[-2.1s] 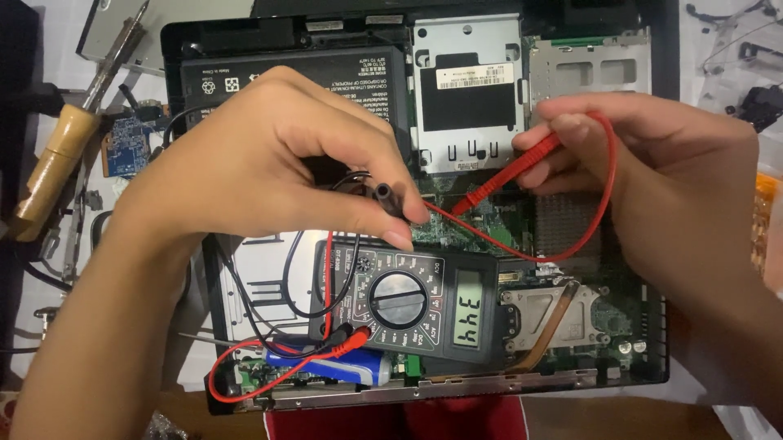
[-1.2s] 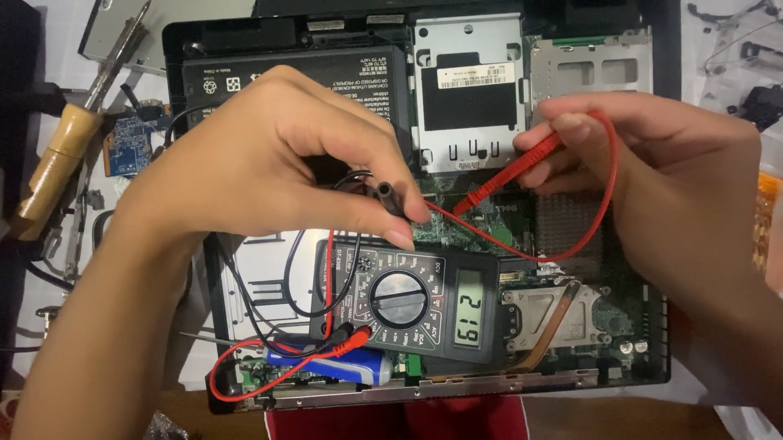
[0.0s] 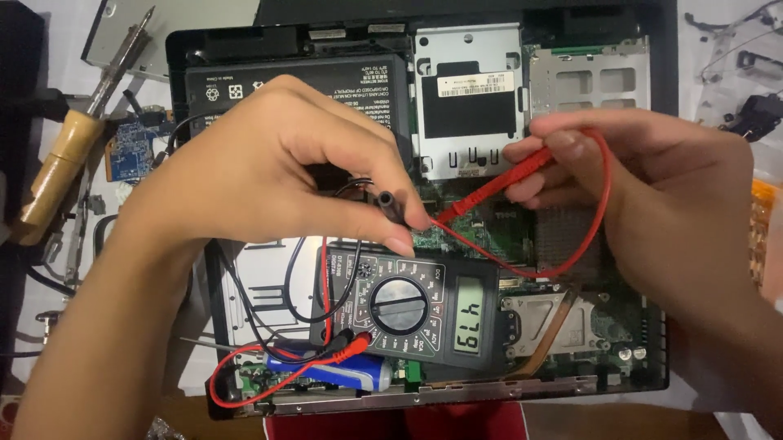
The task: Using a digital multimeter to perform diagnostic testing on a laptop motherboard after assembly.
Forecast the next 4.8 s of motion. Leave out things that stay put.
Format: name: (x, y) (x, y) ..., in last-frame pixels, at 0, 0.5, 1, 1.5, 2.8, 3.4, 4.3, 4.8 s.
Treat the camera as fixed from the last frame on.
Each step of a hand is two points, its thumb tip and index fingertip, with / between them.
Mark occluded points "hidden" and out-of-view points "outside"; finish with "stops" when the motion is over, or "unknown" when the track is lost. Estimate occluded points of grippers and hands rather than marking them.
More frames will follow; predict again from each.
red multimeter probe: (494, 186) (492, 189) (493, 198) (490, 207) (488, 202) (492, 202) (492, 199) (515, 180)
right hand: (551, 129)/(529, 130) (557, 138)/(533, 142) (580, 153)/(539, 156) (558, 195)/(532, 180) (556, 182)/(530, 169) (556, 179)/(532, 173) (561, 164)/(537, 160) (576, 116)/(547, 126)

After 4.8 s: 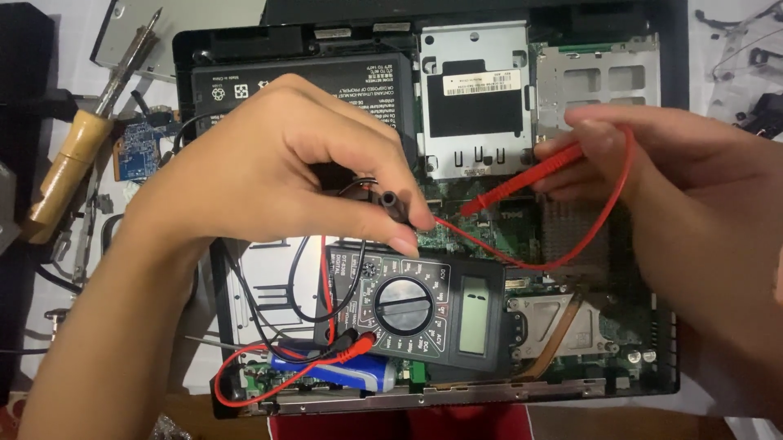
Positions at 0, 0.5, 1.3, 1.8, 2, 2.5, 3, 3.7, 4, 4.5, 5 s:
black multimeter probe: (395, 207) (395, 207) (399, 217) (420, 199) (421, 197) (419, 198) (421, 198) (422, 197) (421, 196) stops
left hand: (417, 254)/(410, 237) (418, 255)/(413, 237) (422, 264)/(422, 244) (434, 242)/(437, 230) (431, 239)/(428, 225) (427, 243)/(423, 232) (435, 242)/(402, 235) (432, 242)/(411, 235) (432, 245)/(418, 237) (432, 245)/(416, 237) (429, 244)/(406, 234)
right hand: (582, 115)/(552, 127) (566, 126)/(547, 128) (594, 111)/(567, 116) (576, 120)/(552, 124) (587, 115)/(559, 121) (582, 121)/(558, 121) (577, 124)/(553, 122) (561, 135)/(543, 132) (563, 136)/(546, 132) (571, 128)/(548, 126) (575, 122)/(552, 123)

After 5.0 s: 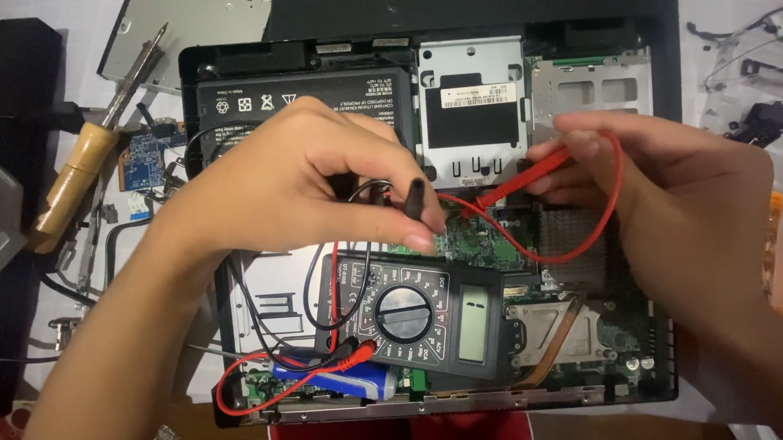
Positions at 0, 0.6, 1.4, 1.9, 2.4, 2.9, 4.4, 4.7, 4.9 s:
red multimeter probe: (522, 180) (521, 181) (529, 174) (530, 181) (546, 185) (547, 195) (541, 180) (537, 185) (535, 187)
black multimeter probe: (415, 199) (361, 223) (373, 221) (374, 226) (369, 222) (370, 221) stops
left hand: (429, 247)/(406, 238) (391, 269)/(402, 244) (398, 269)/(413, 237) stops
right hand: (569, 129)/(548, 130) (566, 130)/(547, 130) (581, 123)/(562, 115) (582, 119)/(561, 118) (602, 119)/(577, 109) (616, 146)/(584, 123) (610, 115)/(569, 123) (608, 115)/(566, 126) (602, 122)/(562, 133)

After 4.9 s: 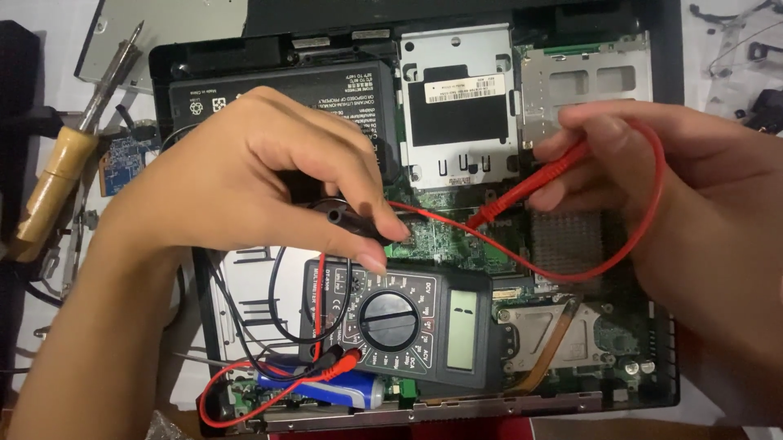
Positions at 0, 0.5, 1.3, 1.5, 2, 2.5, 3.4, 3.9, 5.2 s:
red multimeter probe: (527, 186) (521, 185) (519, 186) (518, 188) (515, 187) (516, 188) (515, 191) (512, 193) (523, 186)
black multimeter probe: (355, 224) (356, 222) (357, 223) (359, 224) (358, 224) (359, 223) (359, 223) (359, 223) (355, 240)
right hand: (596, 116)/(555, 128) (587, 119)/(552, 130) (586, 119)/(549, 132) (584, 125)/(545, 137) (583, 126)/(546, 136) (582, 127)/(545, 137) (577, 135)/(543, 136) (573, 134)/(541, 135) (575, 122)/(549, 125)

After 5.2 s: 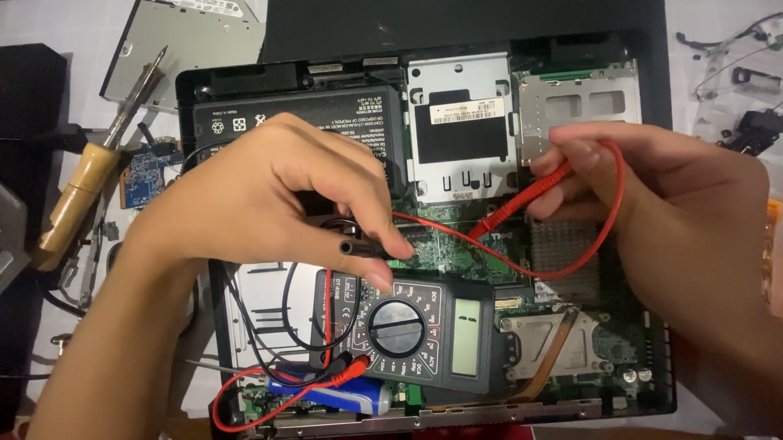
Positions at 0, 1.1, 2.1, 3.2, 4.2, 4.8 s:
red multimeter probe: (521, 199) (522, 201) (542, 197) (539, 196) stops
right hand: (568, 140)/(545, 143) (573, 139)/(547, 150) (593, 119)/(567, 129) (585, 122)/(556, 138) (580, 122)/(555, 138) (582, 130)/(552, 139)

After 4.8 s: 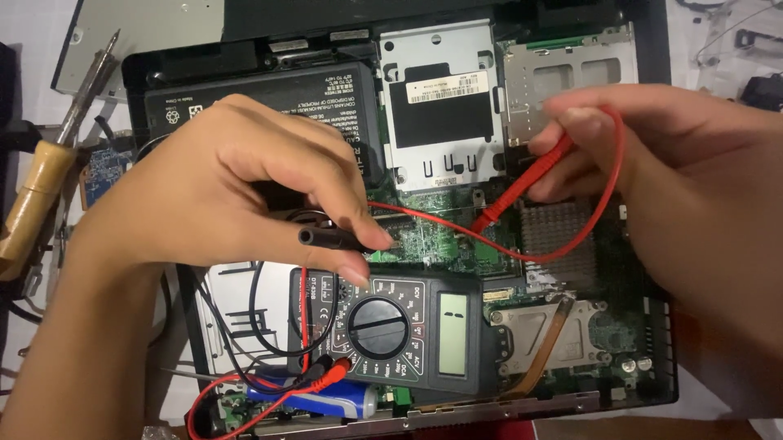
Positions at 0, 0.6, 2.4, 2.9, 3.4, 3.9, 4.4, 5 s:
red multimeter probe: (524, 182) (529, 180) (540, 203) (537, 198) (534, 193) (534, 184) stops
left hand: (363, 287)/(367, 255) (363, 289)/(370, 254) (363, 288)/(364, 249) (363, 283)/(352, 245) (365, 285)/(352, 249) stops
right hand: (574, 105)/(542, 117) (582, 96)/(549, 117) (585, 128)/(537, 119) unknown

